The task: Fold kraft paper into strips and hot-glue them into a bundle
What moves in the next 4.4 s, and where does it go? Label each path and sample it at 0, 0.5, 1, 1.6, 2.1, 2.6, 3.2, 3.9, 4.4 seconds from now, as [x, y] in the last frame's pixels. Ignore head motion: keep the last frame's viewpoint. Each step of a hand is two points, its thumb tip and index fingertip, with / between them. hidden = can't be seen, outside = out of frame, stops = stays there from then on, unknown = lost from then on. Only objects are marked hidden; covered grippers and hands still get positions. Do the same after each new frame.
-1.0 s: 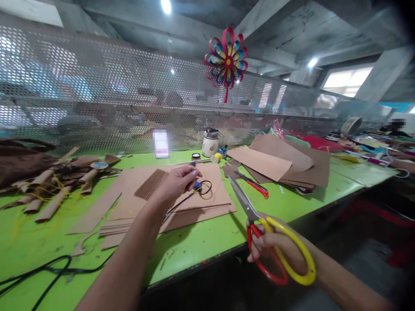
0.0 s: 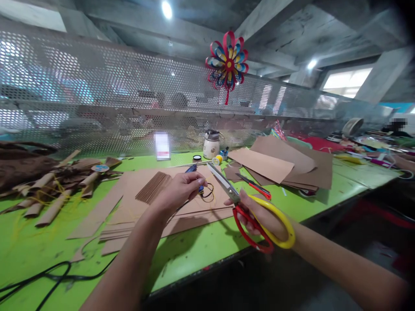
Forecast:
red and yellow scissors: [243, 207] [256, 206] [257, 210] stops
yellow thread: [206, 180] [199, 172] [213, 178] [202, 185] [200, 190] [209, 171] [212, 173] [147, 166] [174, 187]
left hand: [207, 181]/[207, 187] [200, 172]/[202, 175] [212, 178]/[214, 180] [203, 175]/[203, 180] [199, 173]/[201, 170] [207, 175]/[209, 173] [214, 179]/[216, 182] unknown
right hand: [241, 193]/[228, 205] [254, 206]/[254, 201] [216, 170]/[211, 177] [203, 191]/[211, 202] [200, 198]/[207, 206] [212, 175]/[210, 172] [218, 167]/[214, 166] [253, 177]/[253, 186] [263, 183]/[261, 189]

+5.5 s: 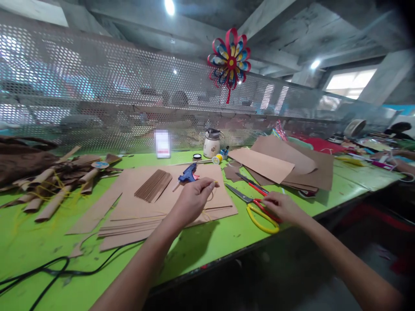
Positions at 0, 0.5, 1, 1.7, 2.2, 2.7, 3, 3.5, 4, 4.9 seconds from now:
red and yellow scissors: [255, 206] [262, 202] [244, 255] [238, 249] [236, 257] [232, 256] [232, 257] [233, 257] [233, 257] [263, 230]
yellow thread: [217, 185] [211, 181] [212, 180] [212, 181] [213, 182] [212, 182] [213, 182] [213, 183] [212, 183] [217, 206]
left hand: [216, 185]/[220, 187] [212, 180]/[215, 181] [213, 179]/[216, 181] [211, 180]/[215, 181] [211, 181]/[215, 180] [211, 181]/[215, 181] [212, 182]/[215, 181] [212, 182]/[215, 182] [212, 181]/[215, 183] [215, 207]/[217, 214]
right hand: [263, 203]/[262, 205] [258, 213]/[256, 208] [241, 252]/[225, 253] [241, 236]/[221, 245] [237, 245]/[219, 253] [234, 244]/[215, 252] [235, 245]/[216, 253] [236, 245]/[217, 254] [236, 244]/[217, 253] [261, 215]/[244, 216]

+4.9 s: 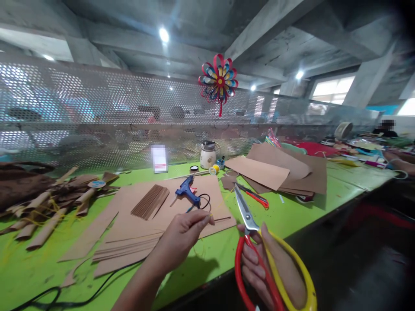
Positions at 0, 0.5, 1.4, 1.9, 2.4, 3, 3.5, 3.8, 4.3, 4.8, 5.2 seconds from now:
red and yellow scissors: [255, 240] [253, 248] [249, 206] [242, 196] stops
yellow thread: [213, 219] [224, 234] [188, 214] [197, 211] [202, 225] [189, 229] [187, 228] [194, 233] [207, 223] [185, 224] [162, 236]
pleated kraft paper piece: [150, 201] [150, 201] [150, 201] [150, 201] [150, 201] [150, 201] [150, 201] [150, 201] [155, 200] [154, 196] [168, 185]
left hand: [211, 220]/[213, 228] [214, 261]/[218, 270] [183, 216]/[187, 220] [201, 208]/[204, 215] [194, 236]/[195, 243] [187, 235]/[187, 239] [170, 246]/[167, 255] [154, 263]/[155, 266] [155, 203]/[142, 201] [153, 205]/[150, 208] [170, 189]/[169, 189]
right hand: [257, 225]/[240, 227] [255, 234]/[237, 239] [240, 206]/[243, 205] [198, 222]/[195, 221] [252, 179]/[252, 185] [191, 227]/[194, 234] [203, 214]/[201, 219] [223, 204]/[222, 212] [207, 210]/[209, 220] [187, 211]/[191, 218] [171, 222]/[171, 228]

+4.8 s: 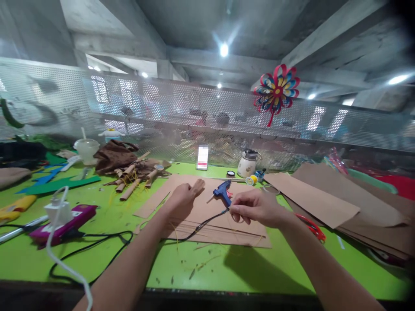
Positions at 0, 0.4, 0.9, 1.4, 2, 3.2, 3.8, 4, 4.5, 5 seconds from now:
yellow thread: [228, 221] [219, 224] [214, 225] [215, 230] [212, 236] [211, 235] [211, 231] stops
blue hot glue gun: [222, 190] [222, 190] [222, 190] [222, 190] [222, 190] [248, 196] [244, 201] [245, 198] [246, 193] [244, 197]
pleated kraft paper piece: [197, 187] [216, 181] [222, 195] [225, 198] [223, 195] [219, 198] stops
left hand: [195, 195]/[193, 196] [218, 185]/[216, 185] [228, 202]/[227, 202] [229, 204]/[229, 204] [226, 201]/[224, 202] stops
right hand: [233, 210]/[234, 218] [229, 214]/[225, 220] [238, 195]/[238, 199] [235, 203]/[234, 210] [238, 204]/[236, 208] [246, 207]/[243, 208] [242, 209]/[243, 218] [242, 206]/[246, 220] [243, 200]/[247, 213] [241, 203]/[248, 218]

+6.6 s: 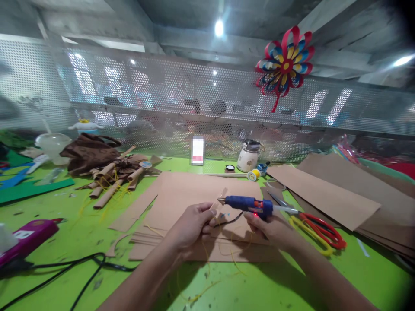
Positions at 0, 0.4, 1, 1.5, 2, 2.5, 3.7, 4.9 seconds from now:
blue hot glue gun: [250, 206] [249, 205] [251, 203] [251, 201] [254, 196] [254, 196] [249, 204] [251, 202]
right hand: [244, 213]/[256, 229] [244, 212]/[254, 227] [245, 210]/[255, 226] [245, 209]/[255, 226] [248, 203]/[257, 219] [247, 203]/[256, 219] [244, 212]/[253, 226] [244, 212]/[254, 227]

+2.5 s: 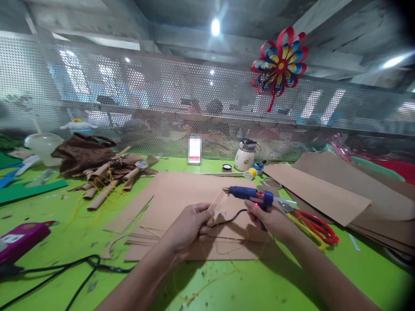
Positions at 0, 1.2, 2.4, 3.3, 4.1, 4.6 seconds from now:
blue hot glue gun: [251, 195] [246, 203] [247, 201] [242, 207] [251, 195] [246, 202]
right hand: [244, 202]/[253, 218] [240, 211]/[250, 225] [240, 211]/[250, 225] [239, 213]/[247, 227] [244, 204]/[251, 218] [242, 206]/[250, 221]

